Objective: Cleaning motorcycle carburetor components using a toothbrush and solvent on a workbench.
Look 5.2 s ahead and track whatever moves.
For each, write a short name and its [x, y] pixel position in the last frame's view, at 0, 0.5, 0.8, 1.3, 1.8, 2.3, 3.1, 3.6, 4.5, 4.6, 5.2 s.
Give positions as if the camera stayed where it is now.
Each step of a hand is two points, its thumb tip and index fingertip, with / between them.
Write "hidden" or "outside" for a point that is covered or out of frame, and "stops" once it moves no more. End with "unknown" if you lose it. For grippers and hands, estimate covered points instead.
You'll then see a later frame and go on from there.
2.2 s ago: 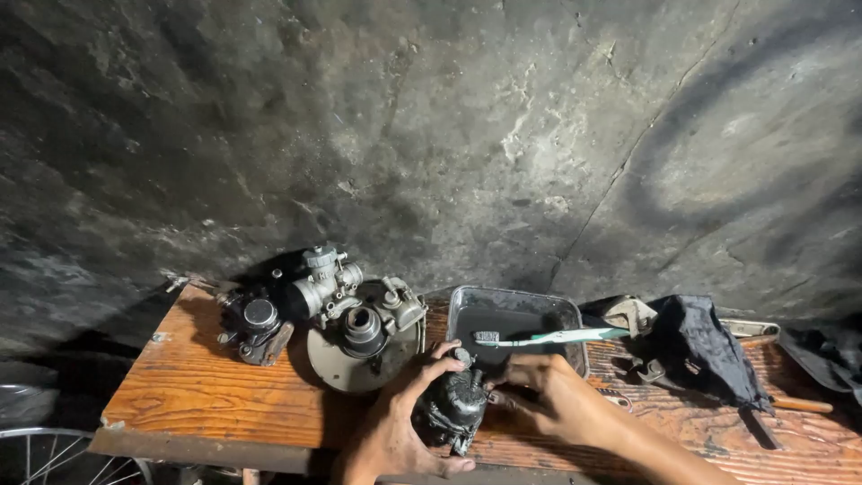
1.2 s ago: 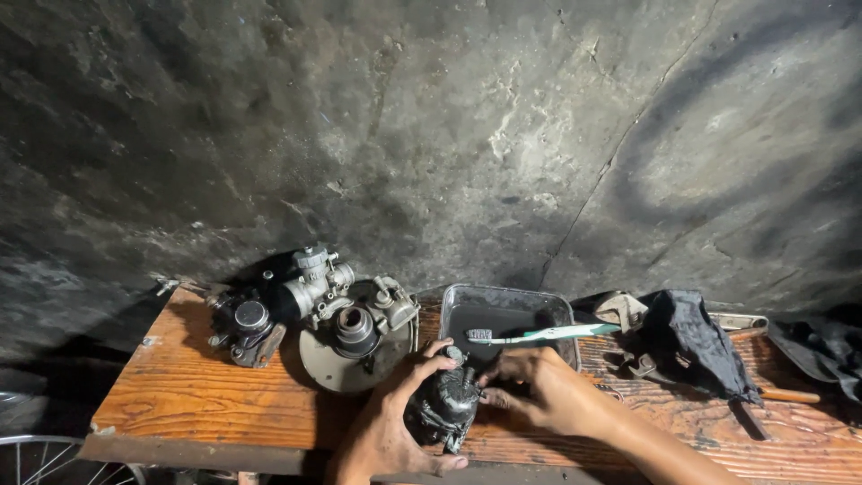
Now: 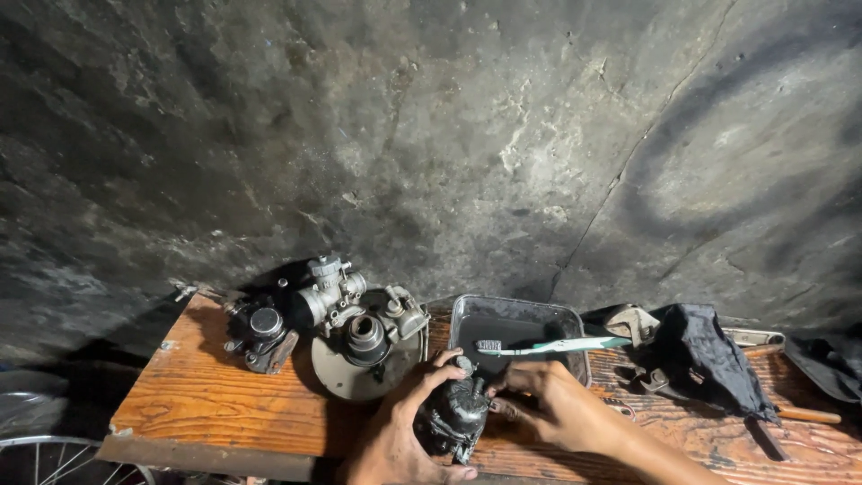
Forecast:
dark carburetor body with orange float: [446, 431] [445, 429] [448, 431] [449, 429] [449, 426] [442, 437] [450, 440] [473, 445] [475, 453] stops
metal carburetor float bowl: [462, 397] [462, 396] [464, 398] [467, 394] [464, 398] [460, 410] [466, 409] [479, 419] [492, 419] stops
small metal screw: [488, 397] [487, 400] [490, 399] [492, 389] [480, 342] [438, 356] [380, 376] stops
left hand: [476, 476]/[467, 373] [474, 474]/[466, 375] [475, 475]/[465, 375] [480, 475]/[469, 372] [474, 475]/[463, 373] [464, 483]/[461, 384] [481, 479]/[450, 379] [497, 458]/[446, 390] outside/[464, 394] outside/[465, 402] outside/[460, 389]
right hand: [495, 403]/[485, 394] [488, 413]/[489, 397] [495, 405]/[486, 397] [515, 400]/[512, 369] [487, 349]/[481, 340] [426, 354]/[393, 373] [518, 460]/[525, 393] [474, 476]/[497, 391] [519, 459]/[493, 384] [531, 456]/[493, 385] [543, 457]/[524, 371]

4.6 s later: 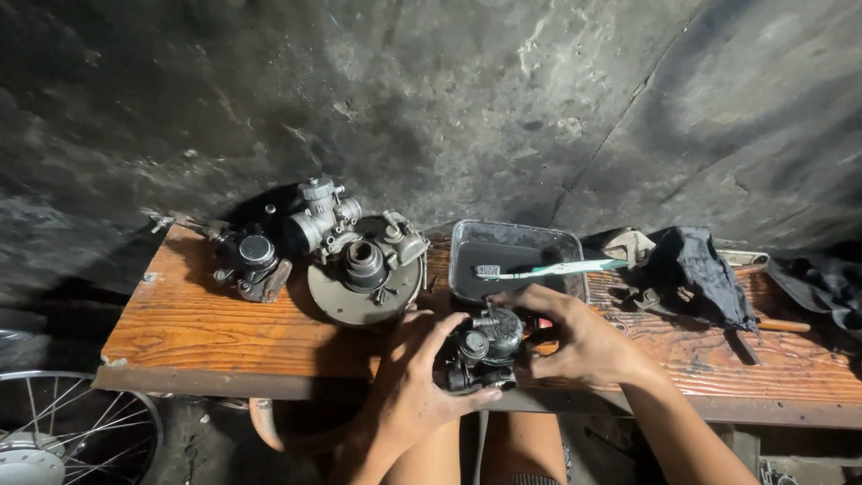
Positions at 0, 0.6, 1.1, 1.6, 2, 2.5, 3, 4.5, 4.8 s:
dark carburetor body with orange float: [475, 366] [477, 367] [458, 358] [456, 358] [445, 352] [454, 352] [458, 350] [466, 344] [465, 344]
metal carburetor float bowl: [493, 334] [494, 335] [477, 326] [469, 329] [461, 324] [469, 321] [472, 320] [485, 321] [485, 319]
screwdriver with stars-and-stripes handle: [543, 323] [543, 323] [543, 323] [562, 328] [597, 325] [624, 273] [594, 266] [601, 277] [599, 273]
left hand: [497, 392]/[466, 317] [507, 390]/[460, 306] [488, 375]/[440, 314] [488, 377]/[444, 297] [478, 371]/[436, 298] [480, 371]/[443, 293] [484, 366]/[448, 289] [485, 371]/[470, 289] [486, 371]/[469, 283]
right hand: [528, 364]/[491, 302] [537, 366]/[520, 290] [565, 340]/[539, 282] [592, 353]/[579, 319] [635, 343]/[617, 316] [676, 282]/[706, 217] [632, 277]/[658, 207] [643, 280]/[653, 223] [650, 275]/[656, 226]

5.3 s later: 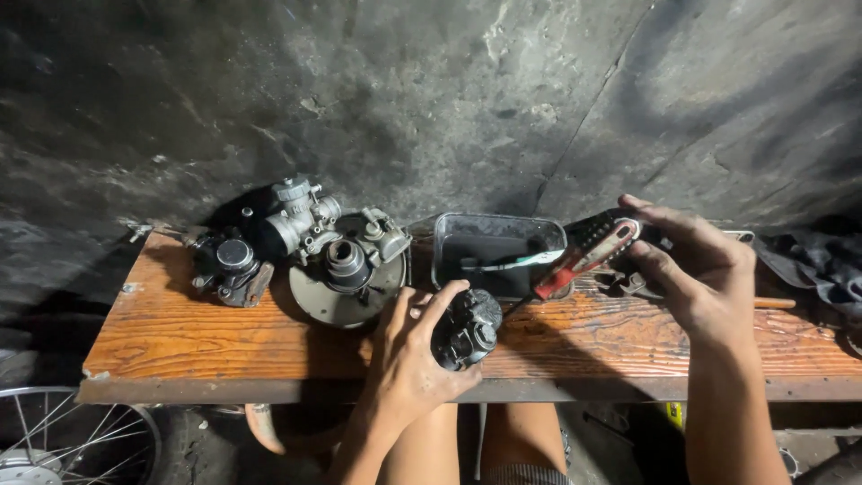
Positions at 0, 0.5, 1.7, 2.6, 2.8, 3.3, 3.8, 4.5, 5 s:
screwdriver with stars-and-stripes handle: [576, 265] [579, 265] [591, 277] [584, 269] [581, 270] [581, 270] [576, 267] [584, 269] [612, 270]
right hand: [634, 251]/[638, 216] [635, 252]/[656, 202] [615, 272]/[651, 230] [615, 265]/[644, 223] [601, 270]/[646, 225] [603, 270]/[644, 228] [589, 278]/[625, 212] [619, 262]/[652, 228] [632, 264]/[684, 228]

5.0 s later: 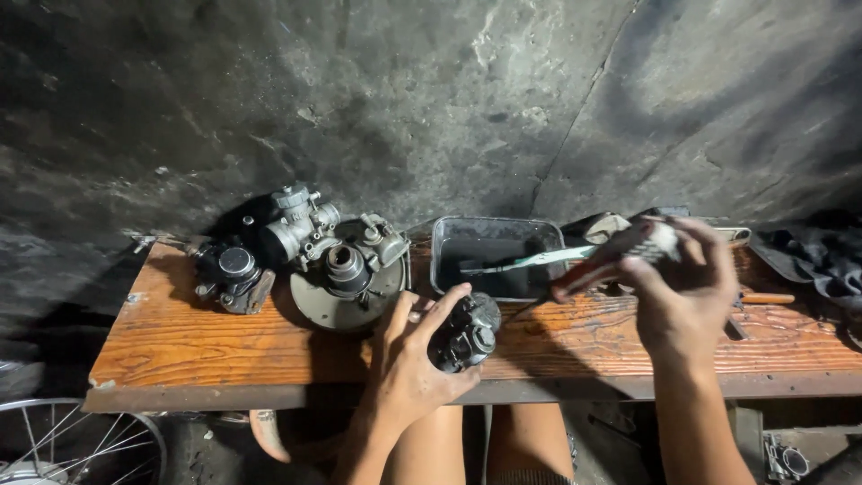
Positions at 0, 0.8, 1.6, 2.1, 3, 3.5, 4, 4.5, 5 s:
dark carburetor body with orange float: [458, 344] [438, 347] [434, 349] [431, 348] stops
metal carburetor float bowl: [478, 321] [452, 321] [447, 322] [445, 318] [446, 325] stops
screwdriver with stars-and-stripes handle: [601, 267] [574, 313] [542, 316] [565, 332] stops
left hand: [474, 365]/[467, 285] [462, 370]/[436, 291] [459, 370]/[425, 292] [458, 367]/[422, 290] [457, 372]/[428, 295] stops
right hand: [626, 262]/[677, 225] [618, 316]/[657, 304] [578, 330]/[601, 306] [533, 327]/[541, 310] [480, 337]/[480, 320] [481, 339]/[479, 326] [485, 342]/[479, 320] stops

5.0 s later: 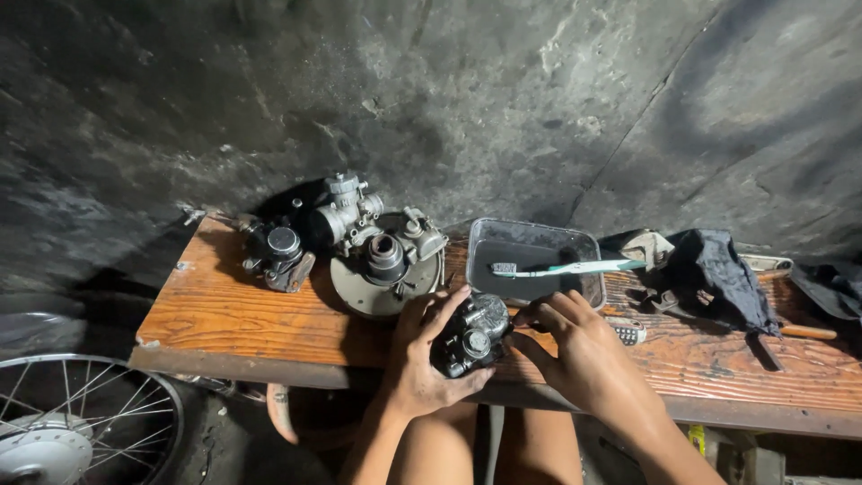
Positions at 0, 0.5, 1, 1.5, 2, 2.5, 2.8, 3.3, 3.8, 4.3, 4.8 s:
metal carburetor float bowl: [483, 322] [485, 321] [484, 320] [483, 322] [499, 344] [485, 349] [464, 327] [472, 324] [476, 322] [539, 256] [556, 247]
small metal screw: [509, 331] [509, 327] [509, 325] [509, 326] [496, 279] [410, 290] stops
left hand: [492, 371]/[466, 291] [492, 374]/[467, 293] [491, 372]/[464, 293] [489, 374]/[462, 294] [496, 381]/[479, 313] [493, 385]/[477, 319] [488, 371]/[457, 299] [489, 368]/[454, 296] [489, 371]/[433, 287] stops
right hand: [513, 341]/[518, 316] [510, 338]/[514, 317] [518, 331]/[516, 319] [513, 335]/[514, 318] [503, 290]/[495, 277] [429, 288]/[406, 290] [468, 265]/[452, 256] [514, 358]/[466, 283] [516, 354]/[476, 269] [575, 301]/[557, 189] [576, 278]/[567, 201]

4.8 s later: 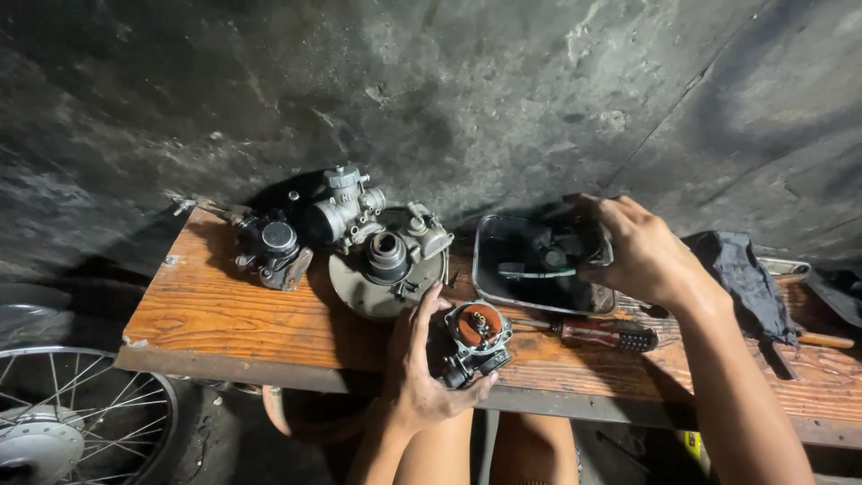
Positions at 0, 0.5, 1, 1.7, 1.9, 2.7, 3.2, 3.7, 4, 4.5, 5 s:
dark carburetor body with orange float: [474, 342] [474, 342] [475, 345] [528, 243] [526, 255] [522, 257] [522, 258] stops
green and white toothbrush: [555, 273] [555, 273] [571, 275] [588, 290] [585, 290] [603, 277] [608, 248] [581, 258] [579, 259] [594, 262] [603, 255]
left hand: [494, 377]/[433, 286] [493, 375]/[437, 293] [493, 384]/[446, 300] [544, 268]/[511, 209] [540, 275]/[515, 230] [526, 303]/[520, 238] [518, 301]/[520, 240] [518, 306]/[529, 223] [519, 306]/[528, 220] [521, 303]/[527, 221] [514, 308]/[524, 224]
right hand: [585, 279]/[579, 197] [579, 276]/[570, 210] [601, 288]/[597, 264] [610, 296]/[617, 282] [618, 289]/[625, 279] [631, 281]/[629, 255] [640, 251]/[683, 264] [612, 259]/[627, 258] [605, 259]/[621, 259] [615, 266]/[625, 246] [626, 261]/[633, 239]

